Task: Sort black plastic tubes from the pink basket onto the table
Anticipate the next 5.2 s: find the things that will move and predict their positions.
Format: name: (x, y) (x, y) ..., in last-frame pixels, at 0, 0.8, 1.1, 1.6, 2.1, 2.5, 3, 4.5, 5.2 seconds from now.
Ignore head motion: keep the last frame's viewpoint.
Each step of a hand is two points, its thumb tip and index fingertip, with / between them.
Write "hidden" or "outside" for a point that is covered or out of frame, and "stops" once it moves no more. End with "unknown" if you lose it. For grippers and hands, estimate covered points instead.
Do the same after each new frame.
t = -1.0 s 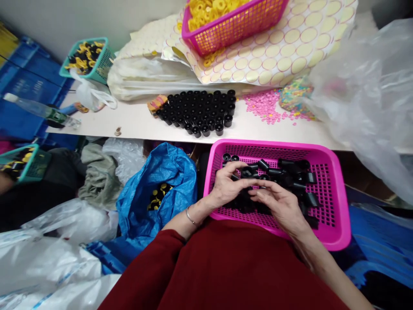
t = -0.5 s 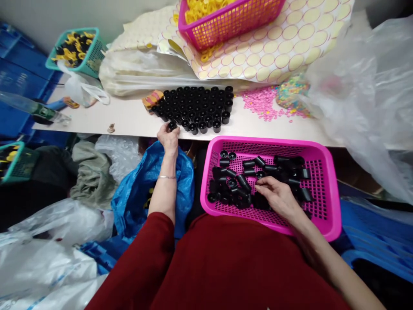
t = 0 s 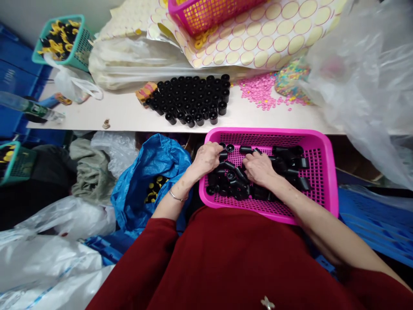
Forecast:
black plastic tube: hidden (262, 165) (263, 165) (290, 167) (292, 172) (304, 171) (315, 175) (291, 179) (210, 138)
short black plastic tube: hidden (235, 162) (244, 163) (220, 150) (221, 148) stops
left hand: (217, 155)/(221, 158) (238, 169)/(240, 163) (246, 162)/(247, 158) (226, 154)/(230, 150) (219, 156)/(221, 157) (235, 163)/(240, 162) (246, 167)/(247, 170) (283, 175)/(272, 168) unknown
right hand: (247, 168)/(244, 167) (254, 173)/(258, 161) (256, 173)/(260, 159) (284, 167)/(292, 163) (285, 172)/(292, 167) (295, 170)/(305, 166) (304, 173)/(315, 170) (279, 184)/(290, 175) (273, 173)/(275, 169)

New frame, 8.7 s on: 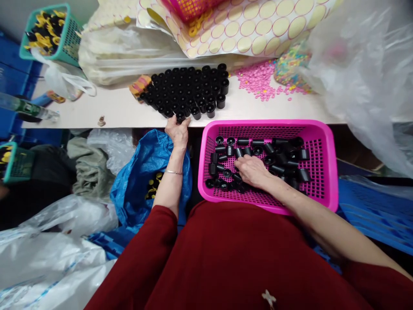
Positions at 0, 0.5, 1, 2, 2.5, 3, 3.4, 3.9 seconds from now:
black plastic tube: hidden (254, 169) (259, 171) (253, 168) (168, 126) (150, 114) stops
black plastic tube: hidden hidden hidden hidden hidden hidden (247, 171) (258, 171)
left hand: (187, 117)/(183, 118) (218, 158)/(222, 159) unknown
right hand: (241, 168)/(237, 170) (250, 173)/(252, 163) (255, 177)/(255, 165) (249, 177)/(251, 153) (258, 163)/(258, 157) (239, 173)/(237, 173) (243, 176)/(240, 166) (255, 176)/(250, 166)

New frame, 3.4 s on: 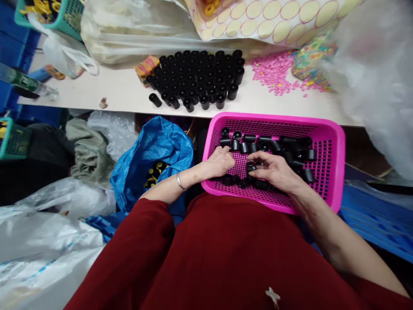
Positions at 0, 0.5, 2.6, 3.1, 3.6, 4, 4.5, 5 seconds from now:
black plastic tube: (252, 166) (267, 166) hidden hidden hidden hidden hidden hidden
black plastic tube: hidden hidden hidden hidden (260, 182) (281, 175) (291, 168) (287, 167)
short black plastic tube: hidden hidden hidden hidden (236, 180) (248, 162) (258, 167) (264, 169)
left hand: (225, 163)/(228, 165) (254, 174)/(247, 161) unknown
right hand: (248, 171)/(245, 160) (262, 172)/(258, 161) (246, 170)/(249, 171) (243, 181)/(238, 180) (263, 184)/(257, 186) (273, 179)/(268, 168) (289, 169)/(289, 162) (283, 169)/(284, 163)

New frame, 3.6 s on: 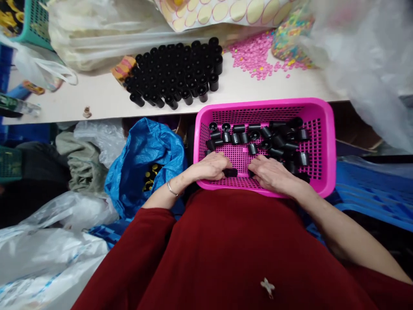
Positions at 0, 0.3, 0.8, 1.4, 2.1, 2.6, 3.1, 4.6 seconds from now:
black plastic tube: (252, 171) (261, 163) (270, 154) (271, 154) (243, 151) (138, 106) (142, 102) (142, 102)
short black plastic tube: (230, 172) (236, 153) (248, 156) (254, 158) hidden hidden hidden hidden
left hand: (224, 173)/(229, 171) (248, 157)/(246, 152) (249, 152)/(250, 153) (258, 153)/(255, 155) (248, 153)/(242, 147) (148, 107)/(142, 107) (209, 145)/(212, 148) (242, 159)/(241, 149)
right hand: (257, 173)/(252, 175) (261, 166)/(257, 156) (276, 154)/(276, 147) (271, 155)/(273, 149) (255, 152)/(251, 150) (247, 155)/(249, 159) (234, 149)/(236, 144) (255, 149)/(255, 140)

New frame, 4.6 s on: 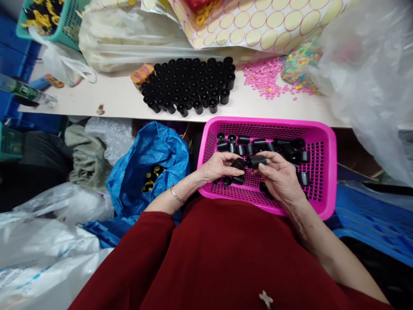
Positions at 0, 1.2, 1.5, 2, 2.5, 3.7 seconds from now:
black plastic tube: (257, 161) (303, 169) (297, 171) (291, 182) (332, 175) (298, 177)
short black plastic tube: hidden (239, 180) (245, 179) (258, 178) hidden hidden
right hand: (259, 164)/(260, 155) (293, 172)/(304, 167) (291, 173)/(302, 169) (286, 187)/(293, 175) (325, 177)/(333, 174) (289, 182)/(297, 172)

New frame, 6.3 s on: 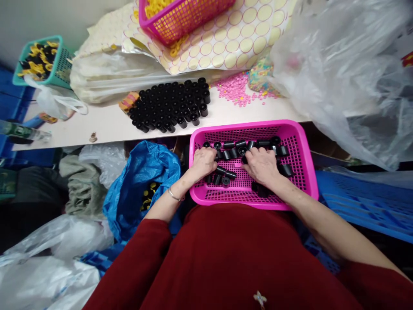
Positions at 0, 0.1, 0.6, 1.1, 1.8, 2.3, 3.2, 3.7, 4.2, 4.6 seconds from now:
black plastic tube: (245, 158) (244, 157) (248, 163) (250, 161) (251, 162) (250, 166) (177, 138) (147, 129) hidden hidden
short black plastic tube: (217, 156) (218, 158) (227, 160) (228, 163) (235, 167) (234, 166) hidden hidden hidden hidden
black plastic tube: hidden hidden hidden hidden hidden hidden hidden (237, 148) (245, 155) (286, 163)
left hand: (213, 163)/(216, 161) (221, 165)/(220, 160) (237, 169)/(233, 158) (239, 169)/(232, 163) (244, 178)/(241, 170) (240, 174)/(237, 172) (183, 142)/(179, 137) (154, 131)/(148, 128) (183, 138)/(181, 133) (241, 171)/(244, 176)
right hand: (244, 162)/(246, 159) (243, 161)/(244, 159) (241, 169)/(244, 159) (243, 166)/(244, 156) (243, 165)/(247, 157) (243, 169)/(243, 161) (235, 151)/(235, 143) (236, 152)/(236, 149) (245, 157)/(243, 149) (282, 168)/(286, 157)

